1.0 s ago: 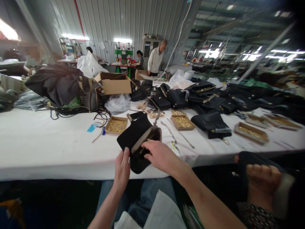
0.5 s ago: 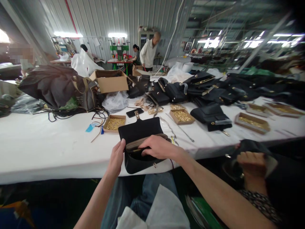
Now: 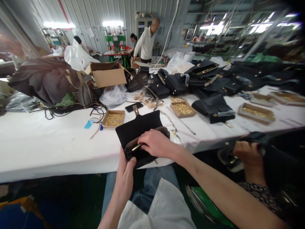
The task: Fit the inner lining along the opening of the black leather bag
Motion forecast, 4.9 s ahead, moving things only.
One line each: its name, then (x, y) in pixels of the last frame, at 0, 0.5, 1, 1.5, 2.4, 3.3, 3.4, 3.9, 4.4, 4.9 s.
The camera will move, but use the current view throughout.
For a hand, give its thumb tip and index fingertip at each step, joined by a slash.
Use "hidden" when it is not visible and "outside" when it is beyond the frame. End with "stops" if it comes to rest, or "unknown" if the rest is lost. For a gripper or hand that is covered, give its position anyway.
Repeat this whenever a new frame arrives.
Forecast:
black leather bag: (142, 139) (144, 145) (151, 148) (161, 152) (173, 155) (181, 141) (178, 139) (174, 143) (182, 141) (179, 136)
left hand: (133, 157)/(126, 142) (132, 139)/(132, 145) (147, 163)/(148, 161) (180, 173)/(180, 168) (153, 140)/(154, 136) (159, 137)/(152, 134) (164, 140)/(153, 134) (159, 135)/(154, 134) (169, 132)/(152, 128) (164, 128)/(156, 124)
right hand: (142, 146)/(141, 147) (146, 143)/(149, 145) (163, 141)/(157, 143) (168, 140)/(166, 133) (168, 138)/(164, 138) (176, 132)/(170, 132) (173, 130)/(167, 130) (168, 129)/(160, 125) (162, 128)/(160, 127) (167, 125)/(163, 123)

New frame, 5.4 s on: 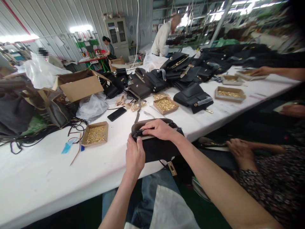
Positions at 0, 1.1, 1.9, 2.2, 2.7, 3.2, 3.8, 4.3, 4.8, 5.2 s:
black leather bag: (156, 143) (153, 147) (152, 148) (155, 148) (163, 143) (162, 150) (160, 157) (158, 160) (158, 168) (157, 168)
left hand: (138, 137)/(133, 133) (134, 140)/(129, 133) (132, 142)/(128, 134) (131, 141)/(133, 133) unknown
right hand: (143, 133)/(139, 130) (133, 136)/(128, 134) (130, 139)/(126, 139) (131, 136)/(129, 136) (138, 139)/(137, 139) unknown

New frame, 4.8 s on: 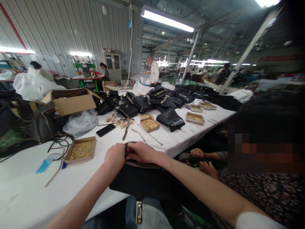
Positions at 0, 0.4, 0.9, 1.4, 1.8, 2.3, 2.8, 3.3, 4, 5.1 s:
black leather bag: (141, 173) (140, 173) (140, 170) (140, 163) (142, 161) (137, 177) (135, 186) (135, 191) (139, 195) (137, 193)
left hand: (121, 154)/(123, 153) (120, 152)/(123, 152) (120, 151)/(125, 152) (122, 147)/(126, 149) (121, 148)/(127, 149) (121, 151)/(126, 151) (118, 157)/(124, 157) (118, 161)/(122, 154) (123, 165)/(125, 161) (122, 167)/(124, 163)
right hand: (129, 159)/(130, 154) (144, 153)/(139, 156) (148, 123)/(150, 122) (150, 123)/(150, 124) (146, 119)/(146, 121) (137, 159)/(132, 160) (133, 156)/(129, 158) (128, 159)/(125, 157) (128, 162)/(126, 162) unknown

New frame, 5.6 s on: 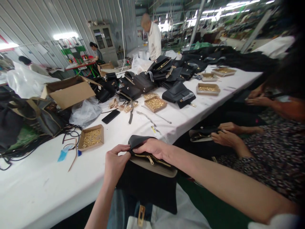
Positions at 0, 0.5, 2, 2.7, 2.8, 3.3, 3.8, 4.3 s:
black leather bag: (149, 173) (144, 174) (147, 179) (158, 176) (160, 175) (163, 171) (166, 168) (165, 168)
left hand: (129, 153)/(131, 149) (126, 157)/(129, 148) (131, 147)/(136, 144) (141, 142)/(146, 142) (142, 142)/(147, 142) (146, 140)/(149, 139) (151, 139)/(154, 138) (152, 139)/(156, 138)
right hand: (131, 154)/(133, 149) (129, 154)/(128, 150) (139, 154)/(135, 153) (147, 146)/(144, 144) (149, 147)/(145, 145) (153, 145)/(151, 145) (157, 140)/(155, 139) (159, 140)/(157, 141)

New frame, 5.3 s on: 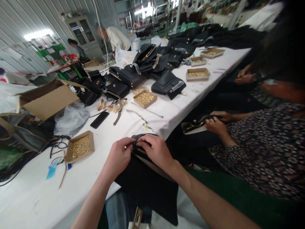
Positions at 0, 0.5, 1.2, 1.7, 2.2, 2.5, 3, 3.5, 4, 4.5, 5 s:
black leather bag: (149, 176) (150, 178) (147, 177) (142, 177) (139, 176) (137, 176) (135, 173) (136, 174) (133, 171) (114, 171) (121, 228)
left hand: (132, 146)/(140, 140) (129, 147)/(136, 142) (127, 147)/(133, 143) (130, 157)/(130, 147) (124, 157)/(129, 152) (126, 157)/(127, 150) (129, 157)/(121, 146) (127, 158)/(123, 149) (120, 156)/(120, 148) (100, 166)/(95, 159) (97, 228)/(100, 216)
right hand: (139, 143)/(138, 144) (135, 143)/(136, 144) (136, 149)/(132, 143) (132, 148)/(126, 144) (130, 150)/(125, 147) (131, 151)/(123, 149) (129, 150)/(121, 148) (130, 149)/(123, 146) (132, 149)/(124, 147) (118, 156)/(113, 155) (108, 212)/(100, 207)

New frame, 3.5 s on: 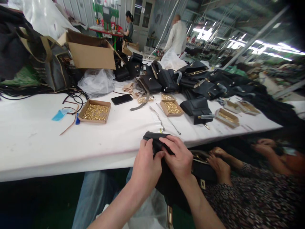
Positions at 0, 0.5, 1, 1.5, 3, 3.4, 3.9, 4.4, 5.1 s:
black leather bag: (166, 172) (165, 168) (169, 160) (136, 212) (119, 211) outside outside outside outside
left hand: (160, 152)/(158, 141) (160, 147)/(157, 139) (154, 146)/(147, 135) (111, 197)/(110, 186) (102, 187)/(106, 184) (98, 199)/(108, 190) (81, 228)/(90, 205) outside/(85, 228) outside
right hand: (165, 145)/(162, 139) (168, 147)/(165, 141) (172, 147)/(170, 144) (126, 188)/(121, 180) (119, 193)/(113, 195) (109, 206)/(99, 212) (84, 221)/(80, 209) (83, 224)/(75, 222) (81, 227)/(78, 222)

